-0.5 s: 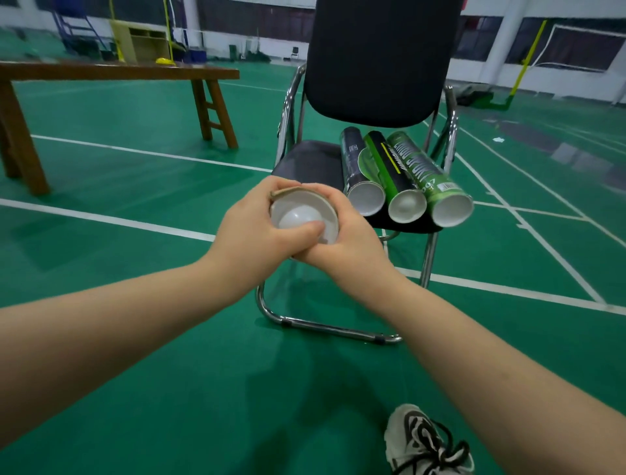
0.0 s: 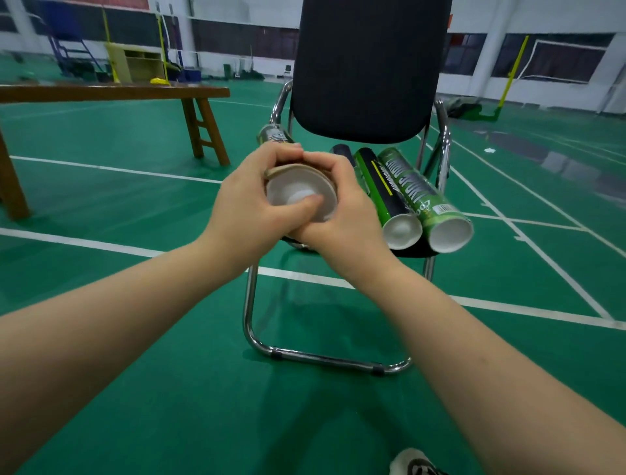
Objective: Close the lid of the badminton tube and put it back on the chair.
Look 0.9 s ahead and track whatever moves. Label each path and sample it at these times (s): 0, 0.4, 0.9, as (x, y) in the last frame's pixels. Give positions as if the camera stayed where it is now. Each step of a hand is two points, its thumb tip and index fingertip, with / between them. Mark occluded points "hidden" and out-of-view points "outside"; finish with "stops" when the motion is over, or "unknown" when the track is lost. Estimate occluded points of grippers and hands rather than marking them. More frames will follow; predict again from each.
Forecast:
black shuttlecock tube with white lid: (291, 176) (306, 178) (311, 185)
left hand: (321, 196)/(312, 153) (324, 208)/(319, 174) (324, 209)/(325, 186)
right hand: (273, 219)/(298, 157) (295, 221)/(308, 177) (312, 218)/(314, 200)

